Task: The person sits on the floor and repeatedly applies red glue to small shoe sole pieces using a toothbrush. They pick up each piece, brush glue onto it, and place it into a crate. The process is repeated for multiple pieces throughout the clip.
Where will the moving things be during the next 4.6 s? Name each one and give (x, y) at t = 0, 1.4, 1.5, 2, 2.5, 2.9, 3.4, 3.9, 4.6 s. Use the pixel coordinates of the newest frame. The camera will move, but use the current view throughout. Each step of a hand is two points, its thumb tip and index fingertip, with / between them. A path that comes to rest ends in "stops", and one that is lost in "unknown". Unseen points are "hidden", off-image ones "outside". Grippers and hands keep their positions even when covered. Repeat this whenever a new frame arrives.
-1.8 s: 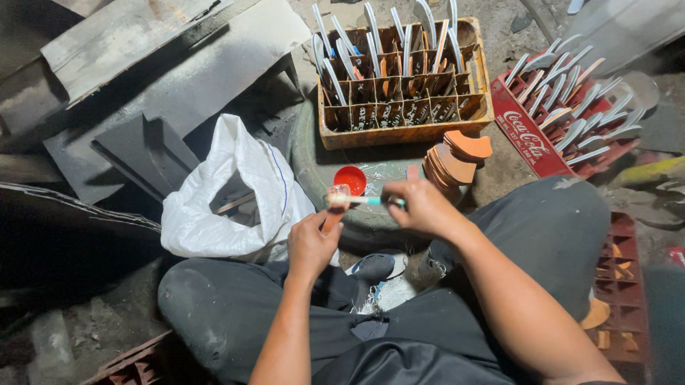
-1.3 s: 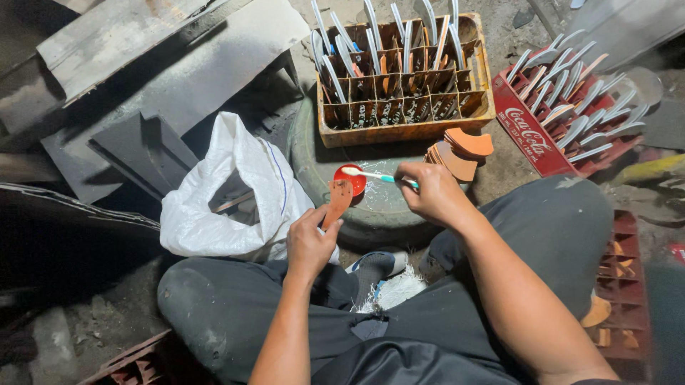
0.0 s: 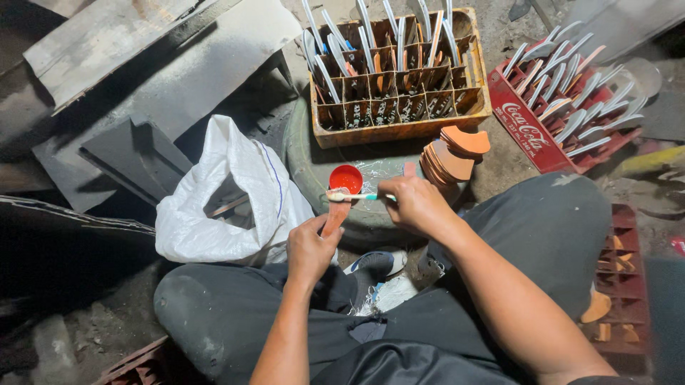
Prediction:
white and green toothbrush: (364, 197) (634, 70) (634, 79) (545, 58) (516, 59) (506, 61) (489, 64) (462, 85) (461, 85)
curved pink sole piece: (336, 215) (116, 183) (54, 180) (327, 78) hidden hidden hidden hidden hidden
left hand: (341, 229)/(334, 217) (158, 199)/(138, 199) (117, 193)/(77, 193) (318, 75)/(312, 76) (325, 83)/(325, 80) (323, 83)/(324, 79) (331, 67)/(317, 35) (412, 189)/(404, 188) (424, 181)/(405, 167)
right hand: (388, 203)/(382, 193) (617, 89)/(625, 88) (625, 95)/(630, 94) (544, 88)/(542, 83) (524, 92)/(520, 89) (514, 95)/(512, 90) (499, 98)/(499, 92) (476, 111)/(477, 106) (477, 111)/(477, 107)

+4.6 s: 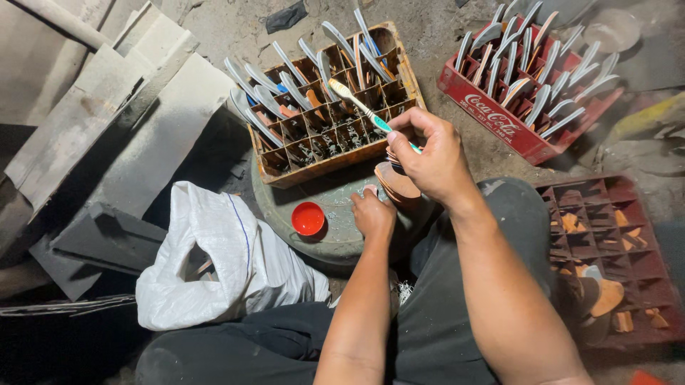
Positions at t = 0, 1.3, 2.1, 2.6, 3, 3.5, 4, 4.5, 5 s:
white and green toothbrush: (369, 113) (329, 195) (355, 184) (349, 190) (322, 215) (324, 214) (364, 243) (310, 235) (319, 229)
curved pink sole piece: (371, 191) (297, 243) (273, 246) (266, 246) (262, 246) (260, 247) (265, 245) (274, 248) (275, 254)
curved pink sole piece: hidden (261, 258) (302, 231) (287, 235) (282, 241) (274, 250) (265, 260) stops
left hand: (389, 199)/(368, 188) (292, 246)/(297, 234) (267, 251)/(276, 239) (260, 250)/(269, 239) (257, 248)/(264, 240) (257, 248)/(261, 244) (261, 244)/(264, 240) (264, 244)/(273, 239) (266, 250)/(276, 244)
right hand: (391, 135)/(392, 130) (337, 225)/(341, 214) (367, 209)/(371, 200) (353, 208)/(368, 203) (344, 219)/(339, 214) (340, 216)/(342, 213) (375, 235)/(372, 234) (332, 239)/(328, 230) (345, 235)/(333, 226)

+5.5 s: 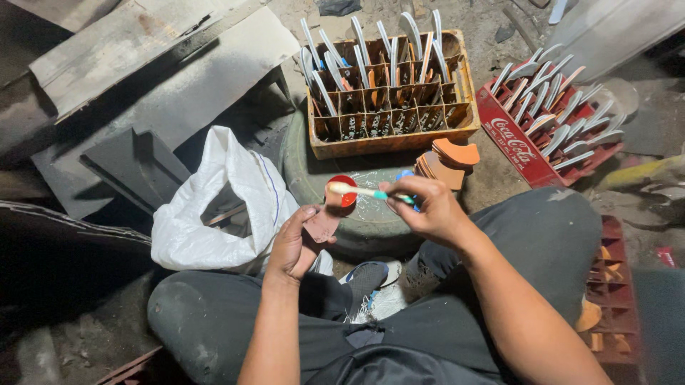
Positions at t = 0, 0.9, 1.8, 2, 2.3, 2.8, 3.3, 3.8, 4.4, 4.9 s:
white and green toothbrush: (371, 192) (363, 208) (376, 182) (369, 193) (385, 170) (363, 204) (371, 191) (378, 173) (374, 181) (358, 191)
curved pink sole piece: (326, 215) (323, 212) (331, 213) (332, 218) (326, 210) (316, 207) (311, 206) (345, 218) (352, 230) (301, 200)
left hand: (310, 210)/(318, 208) (304, 209)/(315, 207) (309, 209)/(322, 210) (311, 211)/(325, 212) (310, 213)/(325, 200) (301, 207)/(312, 205) (310, 218)/(307, 196) (316, 223)/(332, 207) (331, 237)/(352, 225) (293, 216)/(297, 202)
right hand: (396, 203)/(390, 194) (389, 217)/(381, 204) (397, 199)/(391, 188) (390, 200)/(388, 191) (396, 188)/(395, 180) (381, 209)/(377, 201) (365, 218)/(357, 218) (376, 208)/(374, 215) (377, 209)/(374, 213) (378, 204)/(377, 193)

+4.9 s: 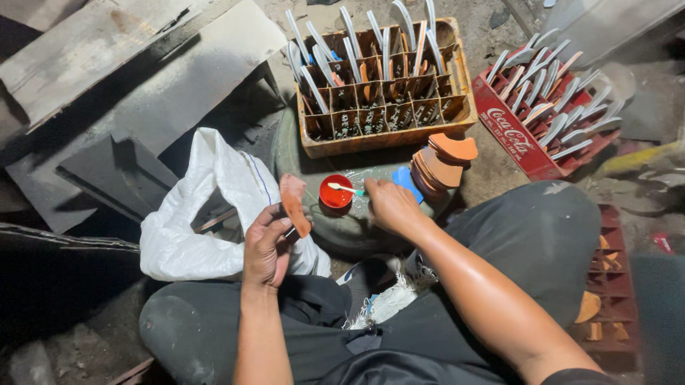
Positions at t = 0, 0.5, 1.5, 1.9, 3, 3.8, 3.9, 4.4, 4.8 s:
white and green toothbrush: (353, 190) (349, 194) (353, 198) (357, 192) (354, 186) (378, 171) (380, 165) (373, 153) (424, 116)
curved pink sole piece: (293, 203) (298, 204) (311, 199) (308, 199) (317, 196) (309, 197) (306, 196) (313, 204) (253, 192)
left hand: (286, 221)/(290, 205) (291, 220)/(293, 206) (303, 216)/(313, 197) (300, 218)/(309, 199) (312, 214)/(318, 196) (299, 217)/(309, 200) (296, 216)/(305, 200) (299, 222)/(311, 204) (243, 213)/(252, 185)
right hand: (374, 203)/(373, 191) (367, 201)/(362, 191) (371, 207)/(369, 196) (377, 201)/(375, 193) (375, 197)/(372, 188) (396, 180)/(394, 173) (400, 178)/(397, 171) (393, 167)/(392, 161) (442, 137)/(440, 130)

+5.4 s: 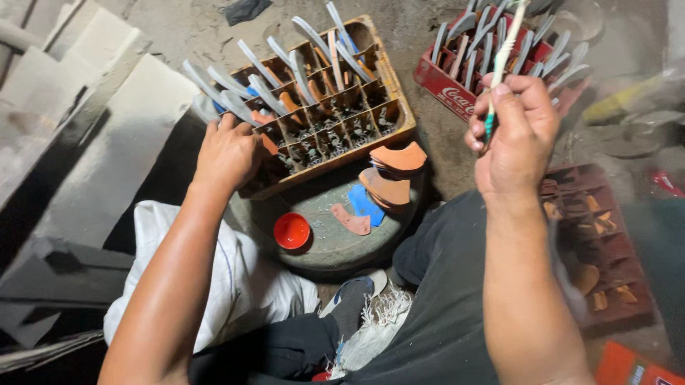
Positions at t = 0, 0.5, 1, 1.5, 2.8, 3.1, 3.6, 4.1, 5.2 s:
white and green toothbrush: (498, 73) (445, 73) (418, 74) (401, 70) (323, 155) (320, 155) (312, 166) (295, 179) (302, 212)
curved pink sole piece: (267, 144) (265, 124) (260, 124) hidden hidden hidden hidden hidden hidden
gray hook-shaped flat piece: hidden hidden hidden hidden hidden hidden hidden (146, 373) outside
left hand: (253, 149)/(257, 145) (263, 149)/(261, 151) (271, 154)/(266, 158) (251, 166)/(255, 139) (209, 272)/(187, 262) (204, 266)/(187, 252) (207, 262)/(188, 240) outside outside
right hand: (499, 87)/(493, 87) (451, 94)/(444, 92) (428, 99)/(422, 95) (415, 103)/(411, 98) (346, 169)/(345, 163) (343, 170)/(343, 163) (337, 180)/(336, 173) (322, 192)/(320, 184) (321, 215)/(321, 205)

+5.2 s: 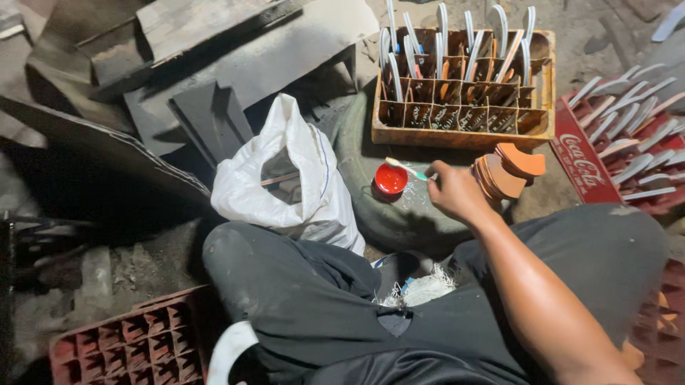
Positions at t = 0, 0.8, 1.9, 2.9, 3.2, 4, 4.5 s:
white and green toothbrush: (412, 171) (408, 177) (410, 181) (388, 192) (406, 182) stops
gray hook-shaped flat piece: (228, 348) (340, 235) (356, 205) (358, 205) (349, 204) (361, 214) (359, 213)
left hand: (264, 362)/(280, 338) (351, 281)/(347, 246) (366, 239)/(373, 212) (367, 244)/(374, 212) (356, 244)/(364, 211) (361, 248)/(375, 219) (362, 249)/(375, 219)
right hand: (429, 180)/(431, 173) (424, 183)/(424, 177) (425, 196)/(424, 187) (407, 209)/(408, 202) (420, 198)/(422, 192) (431, 199)/(430, 189) (423, 196)/(423, 191)

